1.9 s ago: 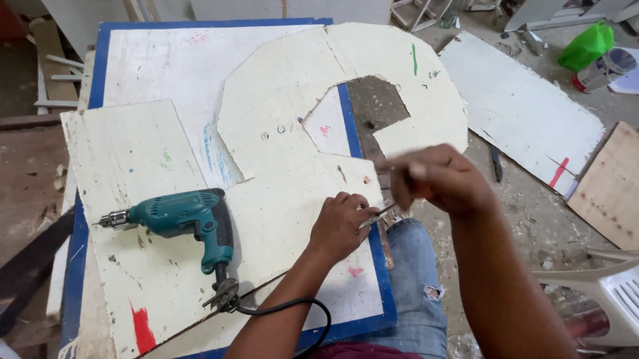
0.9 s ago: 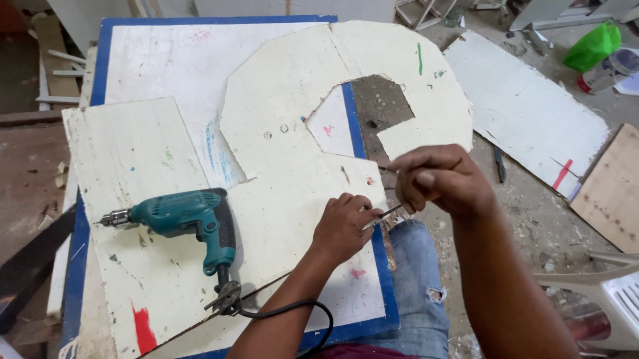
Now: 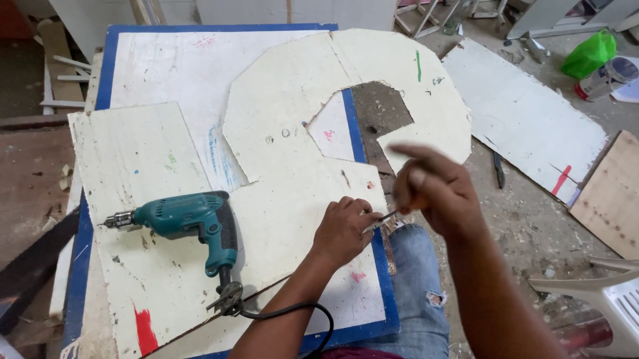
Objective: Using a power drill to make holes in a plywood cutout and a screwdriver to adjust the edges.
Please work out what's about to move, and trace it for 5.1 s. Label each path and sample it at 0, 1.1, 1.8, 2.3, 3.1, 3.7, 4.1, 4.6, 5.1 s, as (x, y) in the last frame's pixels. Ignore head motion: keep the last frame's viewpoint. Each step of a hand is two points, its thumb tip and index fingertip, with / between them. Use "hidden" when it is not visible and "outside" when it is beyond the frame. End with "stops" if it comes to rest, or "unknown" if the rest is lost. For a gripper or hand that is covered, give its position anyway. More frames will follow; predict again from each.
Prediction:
orange-handled screwdriver: (407, 204) (400, 219) (403, 201) (407, 207) (411, 187) (390, 199) (414, 190) (411, 195) (408, 197)
right hand: (420, 177)/(402, 146) (402, 236)/(401, 234) (404, 195)/(393, 170) (415, 212)/(402, 208) (426, 148)/(420, 147) (375, 177)/(370, 162) (430, 139)/(428, 126) (424, 150)/(419, 137) (415, 166)/(412, 147)

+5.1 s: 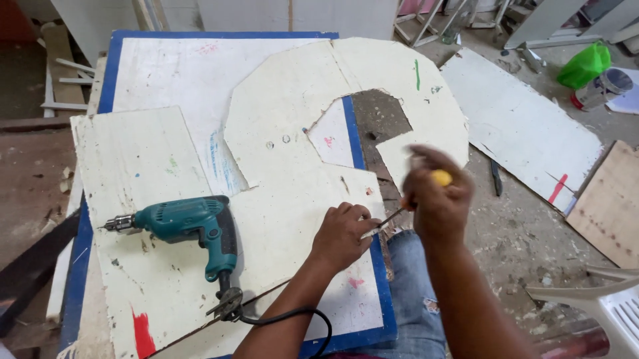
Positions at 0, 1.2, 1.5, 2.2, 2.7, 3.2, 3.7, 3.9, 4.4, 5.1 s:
orange-handled screwdriver: (407, 203) (397, 212) (396, 212) (399, 222) (408, 208) (418, 201) (408, 205) (408, 202) (404, 206) (408, 198)
right hand: (415, 173)/(412, 154) (393, 200)/(387, 180) (382, 200)/(369, 175) (381, 235)/(357, 216) (409, 192)/(402, 168) (427, 155)/(429, 147) (412, 182)/(409, 163) (414, 167)/(412, 153) (404, 180)/(404, 168) (414, 151)/(417, 145)

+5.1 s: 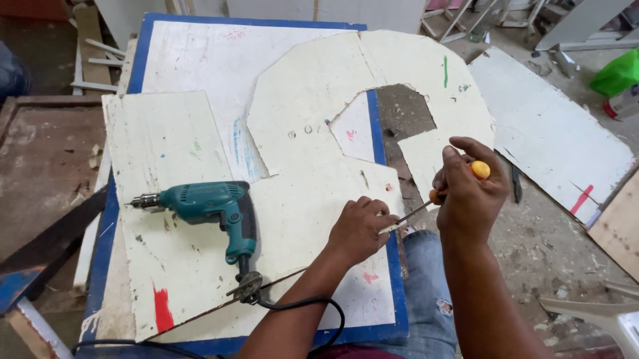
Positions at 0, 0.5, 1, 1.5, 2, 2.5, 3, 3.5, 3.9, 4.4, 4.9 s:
orange-handled screwdriver: (435, 197) (422, 202) (426, 204) (419, 218) (423, 205) (438, 197) (431, 192) (431, 208) (429, 204) (430, 196) (431, 198)
right hand: (445, 150)/(449, 144) (412, 184)/(413, 170) (426, 187)/(420, 172) (424, 233)/(419, 232) (433, 173)/(422, 173) (457, 148)/(452, 153) (436, 160)/(439, 150) (433, 205)/(420, 184) (426, 184)/(425, 165) (432, 160)/(432, 149) (438, 152)/(441, 146)

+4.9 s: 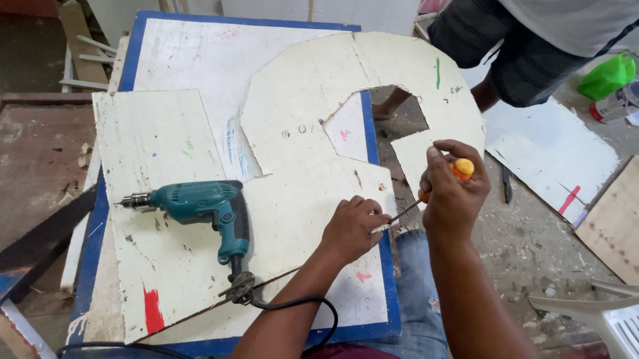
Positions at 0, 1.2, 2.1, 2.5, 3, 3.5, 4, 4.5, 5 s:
orange-handled screwdriver: (424, 196) (419, 203) (424, 197) (417, 202) (417, 208) (425, 197) (425, 196) (421, 199) (420, 205)
right hand: (431, 151)/(434, 146) (417, 175)/(414, 162) (433, 156)/(431, 145) (411, 180)/(405, 163) (410, 203)/(400, 200) (431, 167)/(428, 155) (434, 152)/(429, 142) (418, 182)/(396, 163) (422, 185)/(409, 191)

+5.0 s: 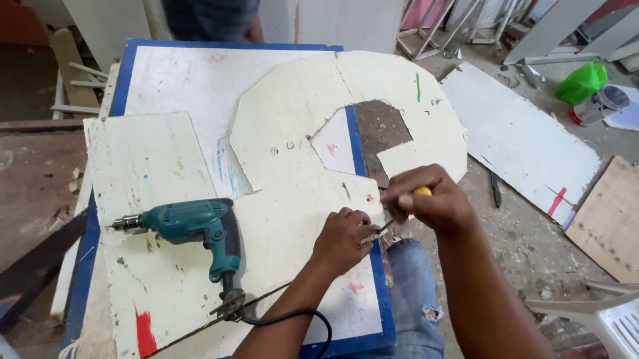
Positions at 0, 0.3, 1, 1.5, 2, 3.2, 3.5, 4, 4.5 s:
orange-handled screwdriver: (398, 214) (394, 212) (406, 204) (399, 210) (398, 209) (407, 208) (414, 220) (407, 218) (400, 287)
left hand: (369, 240)/(376, 231) (369, 241)/(374, 228) (368, 242)/(374, 224) (368, 243)/(373, 233) (368, 243)/(374, 233) (367, 244)/(373, 234) (351, 256)/(362, 237) (307, 296)/(315, 271) outside/(217, 357)
right hand: (398, 195)/(387, 201) (387, 187)/(371, 172) (415, 164)/(410, 147) (394, 196)/(379, 190) (378, 193)/(370, 193) (417, 163)/(413, 151) (420, 167)/(415, 161) (449, 190)/(448, 186) (416, 300)/(408, 288)

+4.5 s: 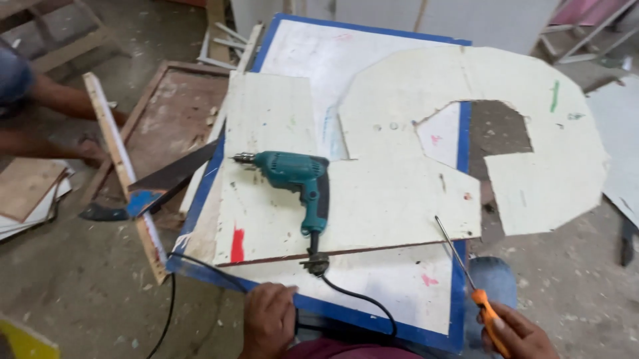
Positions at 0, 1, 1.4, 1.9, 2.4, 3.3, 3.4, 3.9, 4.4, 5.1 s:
orange-handled screwdriver: (478, 295) (370, 290) stops
teal corded power drill: (299, 177) (299, 177) (299, 177) (299, 176) (281, 207) (257, 220) (251, 228) (217, 237) (205, 244) (205, 234)
left hand: (288, 297)/(292, 287) (222, 257)/(219, 250) (224, 258)/(226, 252) (224, 258)/(227, 251) (225, 259)/(229, 250) (229, 261)/(230, 249) (228, 261)/(229, 249) (223, 265)/(228, 256) (222, 267)/(230, 262) (223, 266)/(227, 252)
right hand: (492, 316)/(484, 302) (327, 205)/(340, 195) (308, 188)/(302, 189) (306, 180)/(305, 188) (292, 214)/(300, 212) (274, 234)/(272, 218) (267, 241)/(260, 221) (230, 249)/(214, 228) (211, 260)/(198, 233) (212, 249)/(199, 225)

